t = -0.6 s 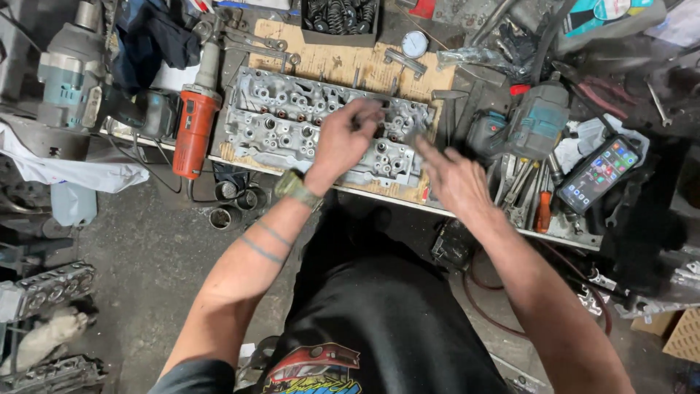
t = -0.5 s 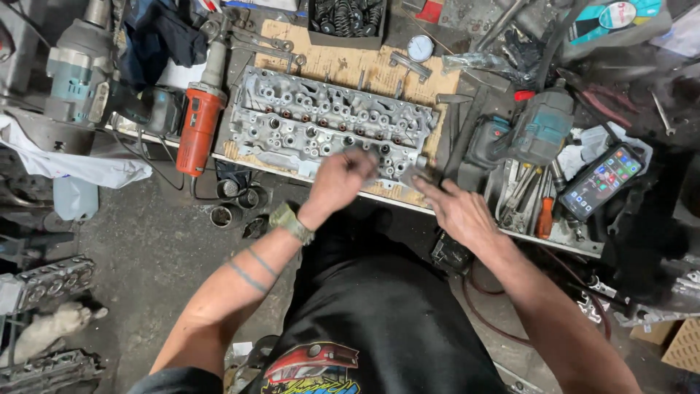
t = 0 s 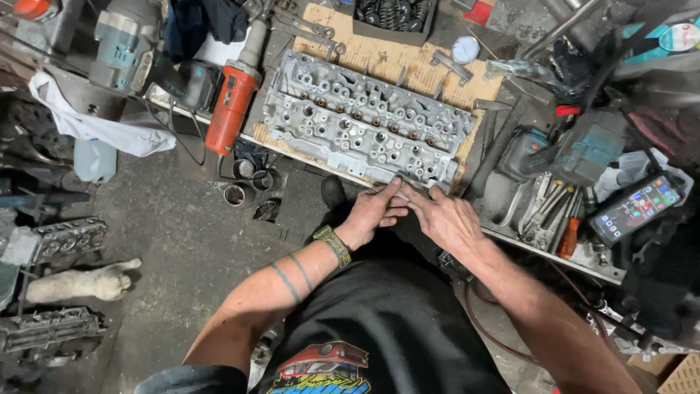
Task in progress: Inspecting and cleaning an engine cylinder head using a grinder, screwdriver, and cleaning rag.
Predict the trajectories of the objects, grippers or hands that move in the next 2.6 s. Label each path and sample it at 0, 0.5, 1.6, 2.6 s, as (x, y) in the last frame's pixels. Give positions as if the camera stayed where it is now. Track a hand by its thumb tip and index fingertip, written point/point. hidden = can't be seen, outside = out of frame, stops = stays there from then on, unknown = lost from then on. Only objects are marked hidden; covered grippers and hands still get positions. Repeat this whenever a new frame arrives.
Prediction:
aluminum engine cylinder head: (366, 124) (366, 124) (349, 130) (386, 92)
flat gray metal scraper: (410, 190) (346, 177) (387, 179) (454, 97)
left hand: (395, 180)/(400, 193) (331, 170)/(345, 186) (271, 169)/(273, 138) (302, 92)/(312, 48)
right hand: (416, 207)/(403, 189) (348, 191)/(337, 174) (392, 212)/(402, 186) (455, 124)/(468, 93)

